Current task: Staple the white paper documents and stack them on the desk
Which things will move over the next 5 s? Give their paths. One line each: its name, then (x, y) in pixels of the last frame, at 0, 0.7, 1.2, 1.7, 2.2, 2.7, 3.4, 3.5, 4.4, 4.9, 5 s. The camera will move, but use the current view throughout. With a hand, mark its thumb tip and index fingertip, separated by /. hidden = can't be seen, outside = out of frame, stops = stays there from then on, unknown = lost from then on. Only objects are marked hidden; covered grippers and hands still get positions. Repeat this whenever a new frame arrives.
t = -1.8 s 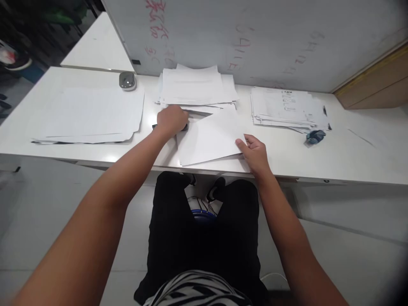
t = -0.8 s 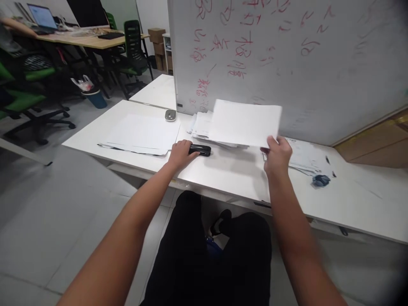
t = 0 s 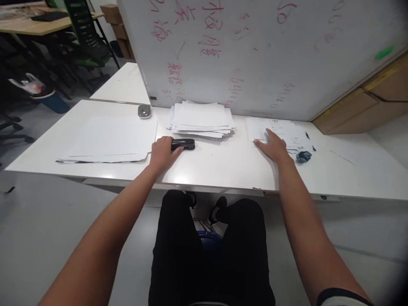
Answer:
black stapler: (180, 144) (182, 143) (182, 142) (182, 142) (181, 143) (180, 146) (182, 154) (181, 154) (186, 157) stops
white paper document: (275, 133) (287, 132) (289, 132) (288, 132) (279, 130) (252, 175) (236, 203) (237, 193) (240, 184) (243, 185) (243, 186)
left hand: (181, 147)/(175, 144) (182, 146)/(175, 143) (182, 146)/(175, 144) (182, 146)/(174, 144) (181, 146)/(174, 143) (179, 148)/(172, 144) (181, 156)/(174, 153) (181, 157)/(174, 152) stops
right hand: (255, 139)/(265, 129) (263, 138)/(261, 135) (260, 142)/(261, 135) (265, 138)/(260, 137) (272, 136)/(269, 136) (278, 163)/(275, 163) (250, 185)/(247, 184) (253, 180)/(248, 180) (253, 180)/(248, 181) (255, 182)/(252, 179) (254, 180)/(252, 177)

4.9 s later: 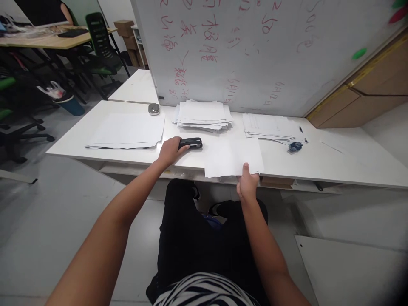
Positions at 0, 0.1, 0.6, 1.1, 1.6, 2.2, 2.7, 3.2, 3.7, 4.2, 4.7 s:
white paper document: (233, 157) (234, 157) (229, 157) (228, 161) (227, 160) (214, 162) (213, 161) (212, 163) (209, 167) (210, 166) (221, 155)
left hand: (187, 146)/(182, 142) (187, 146)/(182, 142) (188, 147)/(183, 142) (186, 148)/(186, 142) (189, 147)/(183, 143) (190, 148)/(185, 143) (183, 142)/(183, 147) (194, 133)/(190, 141) (196, 136)/(192, 143) (197, 133)/(193, 142) (191, 152)/(185, 144)
right hand: (247, 162)/(246, 163) (246, 161)/(246, 161) (242, 160)/(242, 159) (241, 165)/(240, 165) (241, 166)/(240, 165) (226, 166)/(229, 163) (223, 165)/(225, 162) (217, 172)/(217, 169) (216, 172)/(219, 169) (216, 172)/(216, 169) (234, 160)/(230, 166)

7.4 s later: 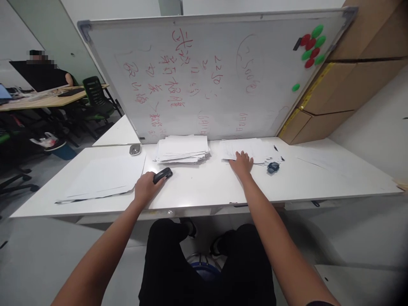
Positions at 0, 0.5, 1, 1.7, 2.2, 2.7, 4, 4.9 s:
white paper document with printed text: (244, 149) (242, 151) (216, 178) (197, 188) (196, 192) (194, 187) (203, 189) (202, 188)
right hand: (231, 160)/(237, 153) (238, 154)/(235, 155) (226, 155)/(237, 164) (191, 174)/(191, 170) (184, 191)/(187, 170) (183, 187)/(183, 163) (201, 171)/(197, 165) (218, 206)/(211, 196)

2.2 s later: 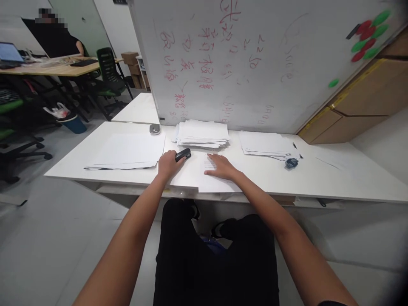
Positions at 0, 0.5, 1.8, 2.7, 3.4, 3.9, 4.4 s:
white paper document with printed text: (219, 173) (216, 169) (225, 172) (224, 171) (221, 182) (219, 170) (215, 172)
right hand: (204, 172)/(207, 154) (203, 168)/(204, 147) (222, 156)/(217, 150) (236, 190)/(229, 180) (243, 196)/(233, 191) (241, 187)/(230, 180) (234, 178)/(225, 173)

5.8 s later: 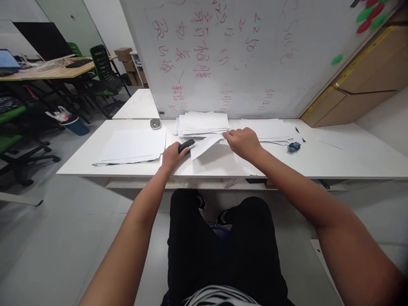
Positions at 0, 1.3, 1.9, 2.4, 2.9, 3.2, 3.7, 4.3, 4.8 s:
white paper document with printed text: (209, 146) (208, 159) (207, 160) (208, 161) (207, 160) (208, 155) (209, 94) (202, 122) (202, 122)
left hand: (188, 148)/(181, 150) (187, 149)/(188, 149) (192, 152)/(185, 147) (196, 145)/(188, 142) (195, 152)/(192, 146) (188, 155)/(181, 151) (184, 155)/(177, 154) stops
right hand: (234, 138)/(226, 137) (222, 164)/(214, 160) (221, 167)/(213, 163) (221, 168)/(213, 162) (220, 168)/(213, 162) (232, 161)/(222, 155) (228, 87)/(225, 79) (235, 126)/(238, 120) (255, 135)/(260, 132)

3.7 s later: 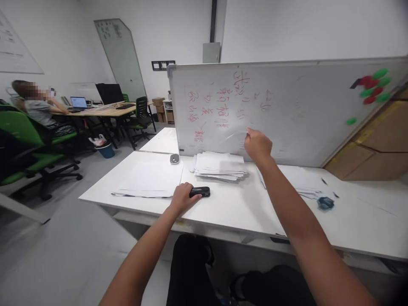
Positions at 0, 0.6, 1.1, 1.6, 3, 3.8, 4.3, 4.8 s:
white paper document with printed text: (228, 141) (219, 163) stops
white paper document: (295, 179) (295, 179) (293, 178) (294, 177) (290, 176) (262, 238) (257, 214) (242, 210)
left hand: (199, 195)/(192, 193) (199, 194)/(192, 193) (200, 193)/(192, 193) (200, 193)/(192, 192) (200, 192)/(192, 192) (251, 237)/(244, 221) (229, 200)/(224, 195) (223, 199)/(218, 192)
right hand: (247, 139)/(245, 132) (253, 171)/(255, 165) (275, 183)/(280, 180) (283, 185)/(281, 185) (282, 179)/(282, 179) (255, 253)/(249, 230) (261, 206)/(271, 186) (255, 205)/(252, 197)

